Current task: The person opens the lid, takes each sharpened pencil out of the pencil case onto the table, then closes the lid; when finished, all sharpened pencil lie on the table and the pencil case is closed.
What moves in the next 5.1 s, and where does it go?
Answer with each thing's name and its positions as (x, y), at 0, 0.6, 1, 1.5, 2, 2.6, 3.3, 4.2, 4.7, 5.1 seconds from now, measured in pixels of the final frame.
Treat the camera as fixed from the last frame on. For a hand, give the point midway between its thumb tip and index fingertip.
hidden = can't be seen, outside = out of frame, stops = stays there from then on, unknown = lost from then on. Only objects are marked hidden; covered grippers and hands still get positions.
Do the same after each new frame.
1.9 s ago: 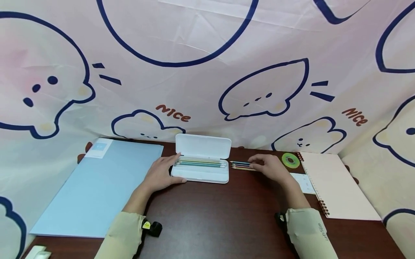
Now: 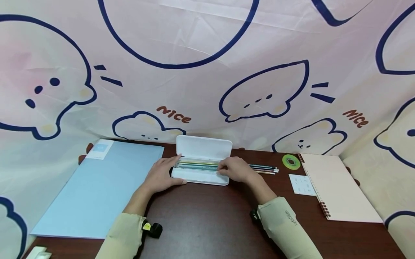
green pencil: (200, 166) (210, 164) (230, 161) (244, 164) (250, 172) (255, 173) stops
right hand: (214, 173) (227, 167) (243, 165) (256, 169) (263, 174) (268, 174) (270, 173) (255, 166) (226, 163) (217, 167)

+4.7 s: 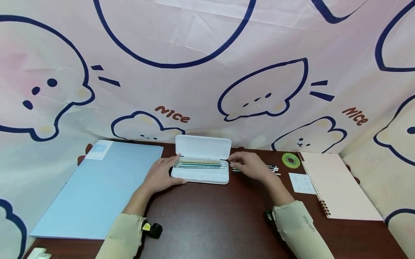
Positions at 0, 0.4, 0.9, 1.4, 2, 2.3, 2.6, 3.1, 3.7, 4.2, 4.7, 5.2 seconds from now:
teal pencil: (200, 167) (200, 167) (200, 167) (205, 164) (232, 160) (246, 161) (251, 165) (256, 176) stops
right hand: (226, 163) (216, 166) (216, 170) (223, 165) (249, 167) (260, 170) (268, 173) (274, 177) (273, 176) (273, 174) (258, 166) (237, 164)

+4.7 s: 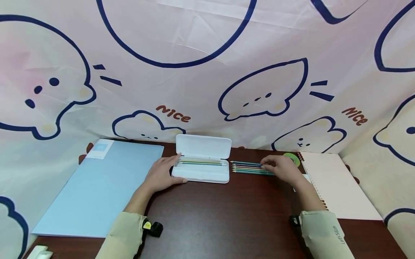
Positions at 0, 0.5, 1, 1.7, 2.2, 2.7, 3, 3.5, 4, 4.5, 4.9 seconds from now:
green pencil: (200, 163) (200, 163) (200, 163) (200, 163) (201, 165) (202, 164) (217, 160) (240, 169) (252, 174) (256, 175) (256, 174)
right hand: (258, 165) (238, 163) (224, 165) (217, 165) (216, 166) (218, 165) (231, 162) (256, 169) (269, 176) (274, 177) (273, 176)

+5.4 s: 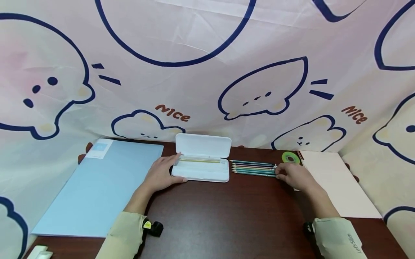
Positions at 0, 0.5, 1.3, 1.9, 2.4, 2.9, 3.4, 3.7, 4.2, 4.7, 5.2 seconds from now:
yellow pencil: (200, 161) (200, 161) (200, 161) (201, 161) (202, 165) (199, 166) (214, 155) (236, 157) (255, 170) (257, 179) (255, 175)
right hand: (273, 176) (264, 170) (224, 164) (215, 163) (211, 166) (213, 166) (226, 161) (246, 164) (269, 179) (271, 179) (269, 176)

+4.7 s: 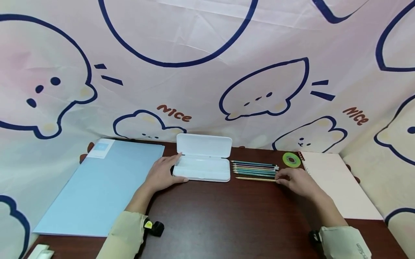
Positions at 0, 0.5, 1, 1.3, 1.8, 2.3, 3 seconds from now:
white pencil case: (203, 158) (203, 158) (203, 158) (203, 158) (203, 158) (203, 158) (201, 167)
right hand: (272, 180) (269, 177) (270, 177) (264, 172) (245, 155) (229, 141) (218, 169)

